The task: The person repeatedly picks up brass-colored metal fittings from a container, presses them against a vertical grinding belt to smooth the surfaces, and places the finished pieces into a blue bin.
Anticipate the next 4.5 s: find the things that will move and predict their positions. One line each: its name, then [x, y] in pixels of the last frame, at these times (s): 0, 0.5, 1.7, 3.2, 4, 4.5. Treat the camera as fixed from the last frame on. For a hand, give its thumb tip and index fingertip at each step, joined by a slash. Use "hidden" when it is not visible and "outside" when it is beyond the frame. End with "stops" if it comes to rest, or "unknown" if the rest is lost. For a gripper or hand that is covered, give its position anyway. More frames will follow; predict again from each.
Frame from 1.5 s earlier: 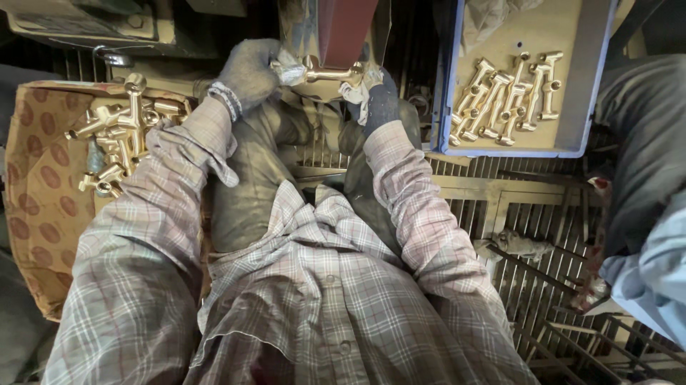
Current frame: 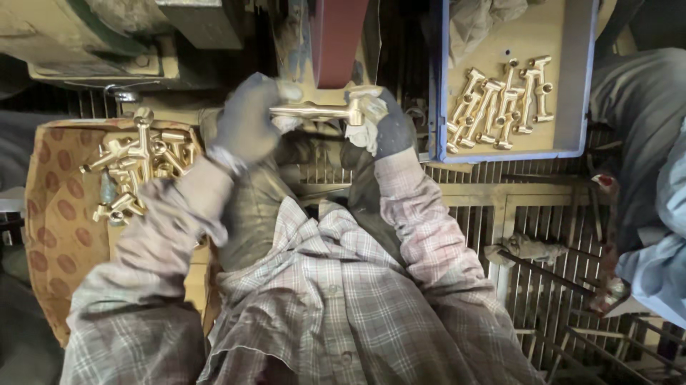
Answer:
brass pipe fitting: [318, 111] [312, 90] [316, 93] [313, 101] [324, 93] [328, 104]
left hand: [285, 118]/[287, 104] [292, 97]/[286, 82] [290, 101]/[286, 83] [282, 90]/[289, 93] [296, 104]/[296, 83] [286, 109]/[292, 97]
right hand: [365, 100]/[356, 87] [364, 79]/[360, 67] [360, 83]/[356, 69] [360, 77]/[352, 90] [372, 76]/[371, 67] [373, 78]/[359, 85]

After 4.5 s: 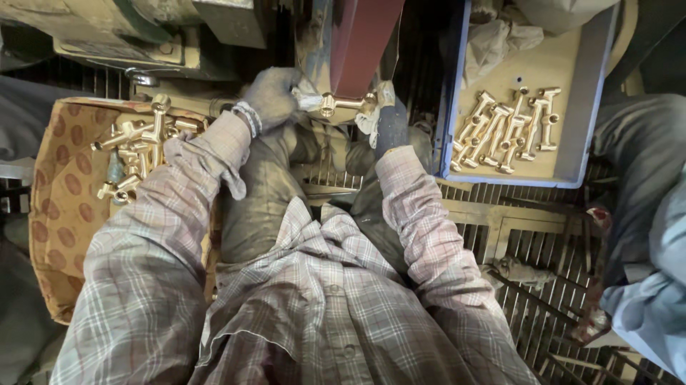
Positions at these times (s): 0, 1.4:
left hand: [303, 104]/[310, 93] [185, 205]/[194, 190]
right hand: [389, 84]/[375, 89] [362, 140]/[345, 146]

